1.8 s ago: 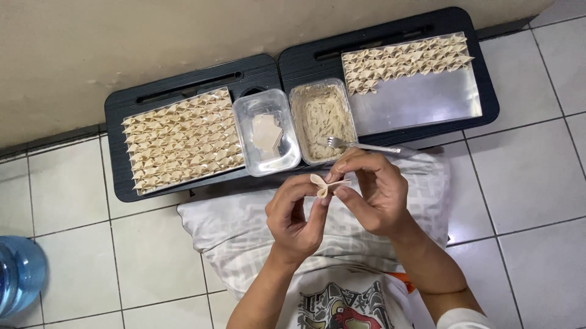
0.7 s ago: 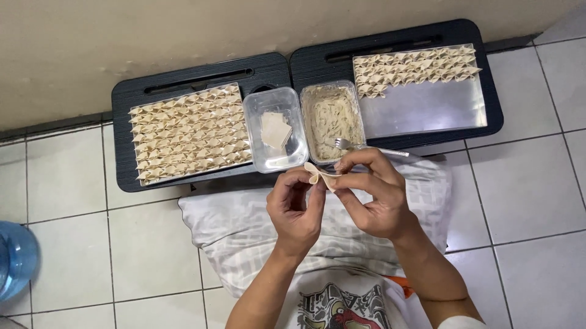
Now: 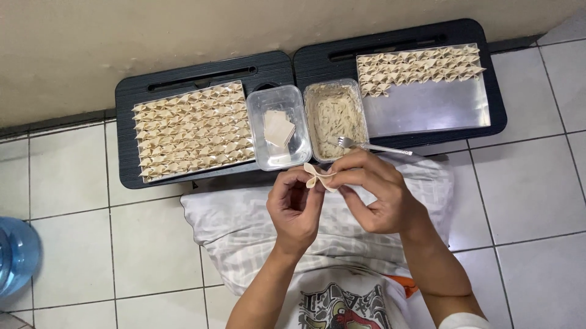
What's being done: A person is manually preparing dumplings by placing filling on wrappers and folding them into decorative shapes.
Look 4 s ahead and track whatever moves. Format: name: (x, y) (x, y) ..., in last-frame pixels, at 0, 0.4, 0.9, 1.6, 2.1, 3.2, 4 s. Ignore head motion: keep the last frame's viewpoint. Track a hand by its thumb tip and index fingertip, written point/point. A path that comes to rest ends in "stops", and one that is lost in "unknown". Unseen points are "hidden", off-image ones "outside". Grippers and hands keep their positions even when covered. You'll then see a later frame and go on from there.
flower-shaped dumpling: (319, 177) (321, 186) (324, 189) (327, 195) (332, 200) (339, 208) (336, 205)
left hand: (322, 182)/(315, 185) (326, 192)/(314, 193) (324, 195)/(315, 195) (325, 197)/(318, 197) (331, 199)/(326, 199) (335, 205)/(335, 203) (332, 202)/(330, 202)
right hand: (336, 183)/(328, 186) (338, 193)/(333, 190) (340, 194)/(330, 201) (343, 199)/(340, 186) (340, 199)/(342, 182) (345, 205)/(353, 192) (341, 202)/(350, 194)

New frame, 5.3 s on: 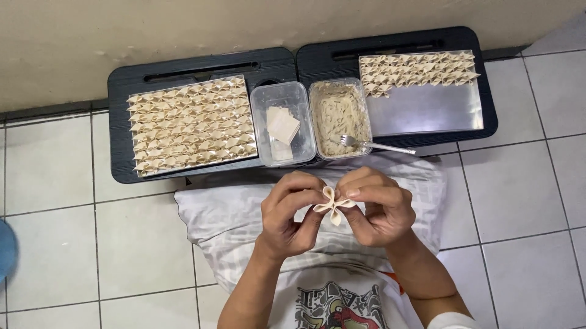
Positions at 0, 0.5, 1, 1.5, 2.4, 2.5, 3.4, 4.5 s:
flower-shaped dumpling: (332, 205) (343, 199) (376, 192) (384, 189) (347, 204) (346, 204) (390, 164) (408, 93)
left hand: (329, 201)/(328, 202) (336, 193)/(336, 192) (367, 187)/(368, 186) (374, 184)/(376, 185) (342, 200)/(340, 201) (340, 201)/(338, 201) (389, 173)/(381, 149) (388, 139)/(389, 127)
right hand: (340, 197)/(348, 195) (346, 193)/(358, 188) (374, 187)/(387, 182) (384, 187)/(399, 179) (350, 199)/(361, 194) (348, 199)/(360, 195) (402, 162)/(396, 160) (411, 96)/(412, 92)

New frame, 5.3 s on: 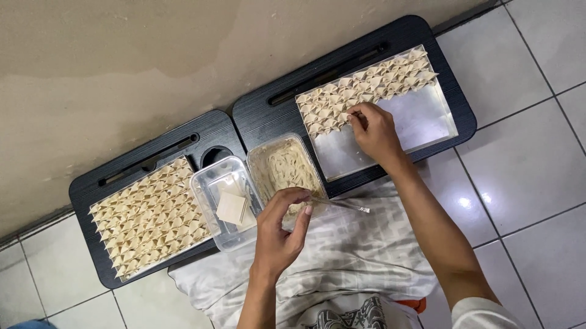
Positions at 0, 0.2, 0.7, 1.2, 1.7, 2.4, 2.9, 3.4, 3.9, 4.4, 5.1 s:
square dumpling wrapper: (231, 207) (231, 207) (231, 207) (231, 207) (232, 209) (225, 215) (261, 231) (258, 210) (251, 214) (247, 215) (241, 214)
metal fork: (334, 203) (334, 203) (334, 203) (334, 203) (334, 203) (334, 203) (334, 203) (330, 207) (313, 210) (308, 208) (316, 191)
left hand: (310, 209)/(309, 197) (308, 211)/(307, 199) (259, 219)/(266, 206) (229, 232)/(220, 219) (230, 231)/(223, 219) (222, 233)/(210, 217) (261, 229)/(269, 231) (258, 210)/(267, 209) (251, 212)/(261, 212) (244, 212)/(256, 215) (238, 215)/(249, 209)
right hand: (352, 119)/(350, 114) (356, 120)/(353, 111) (391, 140)/(388, 134) (258, 223)/(251, 214) (250, 217)/(238, 198) (247, 202)/(244, 207) (277, 220)/(274, 217) (344, 211)/(332, 197) (304, 202)/(297, 203) (303, 211)/(295, 206) (310, 185)/(307, 191)

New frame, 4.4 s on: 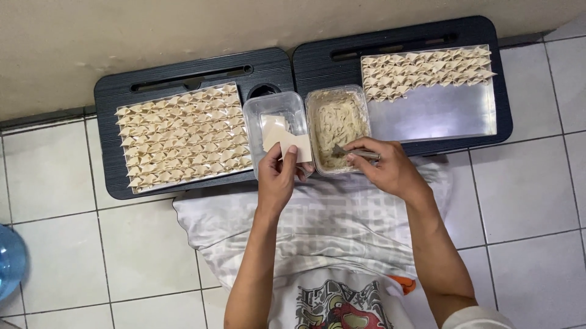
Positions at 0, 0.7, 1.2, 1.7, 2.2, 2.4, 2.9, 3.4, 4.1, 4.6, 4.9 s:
square dumpling wrapper: (296, 149) (287, 149) (295, 151) (299, 155) (305, 157) (311, 159) stops
metal fork: (361, 154) (377, 136) (393, 129) (374, 138) (396, 132) (391, 137) (382, 155) (389, 172) (388, 188) (385, 183) (398, 188)
left hand: (293, 146)/(302, 152) (284, 148)/(294, 147) (291, 148)/(304, 154) (294, 151)/(308, 158) (297, 155)/(311, 170) (303, 158)/(313, 181) (300, 161)/(311, 187) (303, 161)/(313, 189) (302, 163)/(316, 178) (305, 166)/(318, 183) (301, 164)/(315, 189)
right hand: (352, 157)/(345, 151) (371, 130)/(363, 137) (392, 123)/(383, 128) (364, 134)/(357, 138) (401, 124)/(389, 129) (397, 129)/(384, 135) (392, 150)/(380, 151) (388, 171)/(375, 167) (384, 188)/(376, 186) (387, 183)/(376, 179) (393, 186)/(380, 183)

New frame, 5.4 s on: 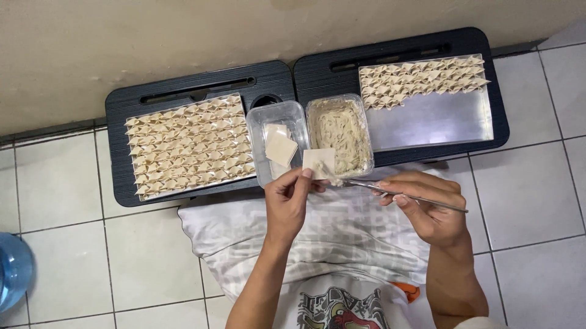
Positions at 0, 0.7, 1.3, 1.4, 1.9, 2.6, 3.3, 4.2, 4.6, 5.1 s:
square dumpling wrapper: (319, 164) (320, 166) (324, 168) (326, 169) (327, 169) (321, 165) (311, 161) (304, 163) (301, 166) (299, 165)
metal fork: (401, 195) (401, 192) (400, 176) (398, 172) (395, 168) (418, 185) (416, 175) (395, 169) (393, 180) (394, 189)
left hand: (308, 172)/(320, 175) (308, 172)/(321, 175) (310, 169)/(323, 175) (312, 170)/(325, 175) (313, 170)/(326, 172) (311, 175)/(322, 177) (299, 167)/(312, 166) (293, 171)/(306, 163) (291, 172)/(307, 166) (287, 170)/(304, 165)
right hand: (394, 193)/(382, 188) (398, 192)/(392, 193) (413, 180)/(401, 176) (414, 177)/(402, 174) (415, 171)/(402, 169) (426, 192)/(413, 177) (432, 179)/(418, 167) (405, 160)/(388, 162) (396, 174)/(381, 171) (397, 190)/(382, 183)

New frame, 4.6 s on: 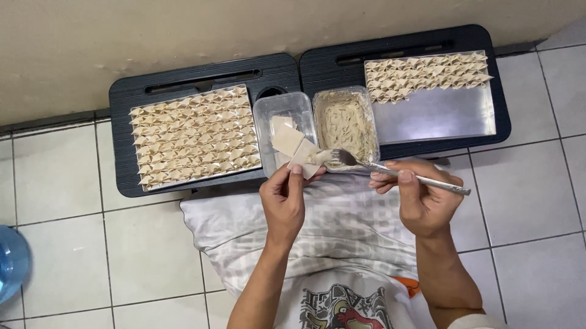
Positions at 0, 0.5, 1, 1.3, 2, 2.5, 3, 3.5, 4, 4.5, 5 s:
square dumpling wrapper: (307, 159) (305, 158) (295, 156) (297, 155) (301, 149) (317, 157) (317, 162) (314, 162) (313, 156) (309, 157) (304, 160)
metal fork: (399, 174) (400, 182) (400, 143) (378, 141) (390, 137) (395, 152) (401, 168) (408, 195) (416, 190) (403, 144) (381, 141)
left hand: (297, 165)/(313, 159) (293, 163)/(310, 159) (284, 161)/(297, 157) (289, 157)/(302, 157) (292, 152)/(307, 154) (309, 160)/(326, 169) (309, 166)/(328, 174) (299, 171)/(316, 183) (303, 164)/(318, 169) (299, 160)/(314, 159) (293, 163)/(306, 157)
right hand: (403, 167)/(387, 165) (404, 182)/(388, 177) (404, 139)/(395, 140) (375, 136)/(369, 139) (397, 131)/(387, 134) (416, 143)/(403, 147) (417, 165)/(400, 163) (404, 195)/(393, 194) (420, 189)/(401, 183) (414, 139)/(400, 138) (394, 131)/(416, 119)

